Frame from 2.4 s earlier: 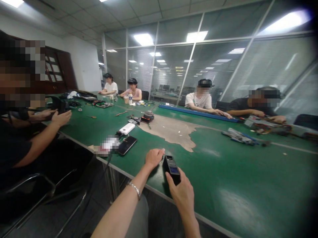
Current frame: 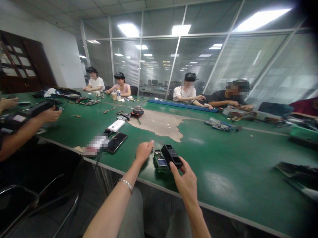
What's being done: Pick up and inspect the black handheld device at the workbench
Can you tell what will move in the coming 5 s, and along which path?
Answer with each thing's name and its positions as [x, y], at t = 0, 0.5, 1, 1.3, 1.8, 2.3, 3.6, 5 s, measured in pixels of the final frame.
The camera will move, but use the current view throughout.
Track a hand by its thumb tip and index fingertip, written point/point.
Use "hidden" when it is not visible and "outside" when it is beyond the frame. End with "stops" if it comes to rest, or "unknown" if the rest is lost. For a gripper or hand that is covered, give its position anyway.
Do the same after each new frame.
black handheld device casing: [171, 157] [162, 155] [161, 162] [160, 163] [161, 158] [166, 149] [180, 161] [160, 159]
right hand: [173, 163]/[178, 157] [161, 159]/[169, 154] [159, 167]/[167, 161] [158, 167]/[167, 158] [158, 162]/[167, 157] [165, 155]/[174, 149] [177, 165]/[190, 161] [158, 163]/[167, 157]

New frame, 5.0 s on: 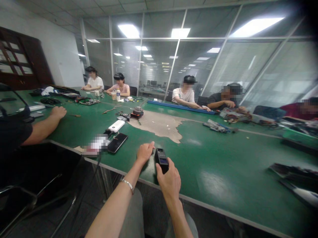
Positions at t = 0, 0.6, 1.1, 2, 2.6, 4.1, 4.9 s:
black handheld device casing: [161, 160] [162, 161] [177, 154] [180, 164] [169, 154] [162, 160] [181, 162]
right hand: [160, 164]/[169, 158] [160, 166]/[166, 161] [176, 160]/[182, 155] [177, 168]/[190, 163] [170, 159]/[176, 155] [159, 165]/[169, 160] [180, 166]/[186, 162]

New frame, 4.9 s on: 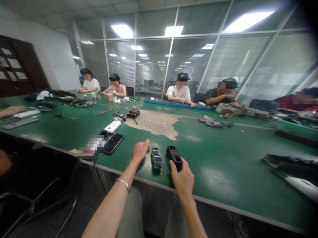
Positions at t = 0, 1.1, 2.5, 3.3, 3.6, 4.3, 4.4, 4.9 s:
black handheld device casing: [174, 158] [173, 158] [156, 158] [163, 149] [176, 157] [175, 159] [175, 159] [172, 154]
right hand: [173, 162]/[180, 157] [171, 162]/[178, 159] [154, 161]/[162, 156] [161, 155]/[169, 149] [174, 160]/[181, 156] [173, 164]/[184, 158] [173, 164]/[182, 158] [171, 159]/[177, 155]

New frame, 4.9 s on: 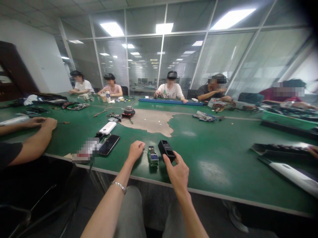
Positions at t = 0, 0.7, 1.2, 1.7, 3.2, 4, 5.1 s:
black handheld device casing: [166, 151] [152, 151] [152, 156] [152, 155] [169, 155] [168, 155] [152, 149]
right hand: [166, 156]/[172, 151] [150, 154]/[158, 150] [150, 161]/[160, 153] [150, 159]/[157, 153] [165, 159]/[179, 152] [166, 158]/[174, 155] [150, 152]/[159, 149]

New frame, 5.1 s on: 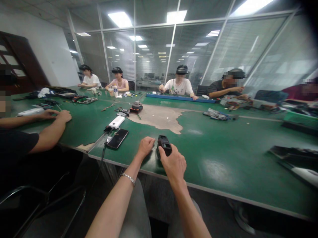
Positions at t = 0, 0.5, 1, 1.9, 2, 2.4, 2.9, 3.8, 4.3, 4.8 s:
black handheld device casing: [164, 145] [164, 151] [163, 150] [181, 153] [180, 153] [180, 154] [178, 148] [164, 149] [164, 152] [165, 148]
left hand: [155, 139]/[155, 145] [155, 139]/[156, 144] [155, 139]/[156, 143] [156, 142]/[157, 144] [157, 142]/[158, 145] [157, 143]/[159, 144] [158, 146]/[159, 145] [155, 142]/[157, 143] stops
right hand: [162, 148]/[171, 146] [161, 155]/[169, 150] [161, 154]/[169, 151] [179, 156]/[186, 152] [178, 157]/[187, 153] [177, 158]/[192, 152] [177, 152]/[183, 150] [161, 153]/[169, 150] [162, 155]/[169, 148] [162, 152]/[170, 147]

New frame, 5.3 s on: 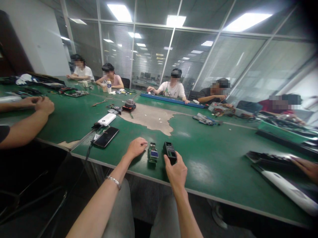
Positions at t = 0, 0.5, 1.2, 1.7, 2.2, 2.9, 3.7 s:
black handheld device casing: [170, 153] [169, 155] [164, 146] [153, 151] [155, 146] [155, 143] [171, 146]
left hand: [147, 145]/[148, 144] [148, 146]/[150, 144] [144, 144]/[148, 143] [143, 143]/[148, 141] [145, 139]/[148, 137] [148, 137]/[152, 137] [150, 140]/[153, 138]
right hand: [167, 156]/[175, 151] [165, 159]/[175, 154] [163, 150]/[169, 147] [150, 154]/[159, 150] [151, 149]/[159, 147] [153, 146]/[159, 142] [170, 148]/[176, 144]

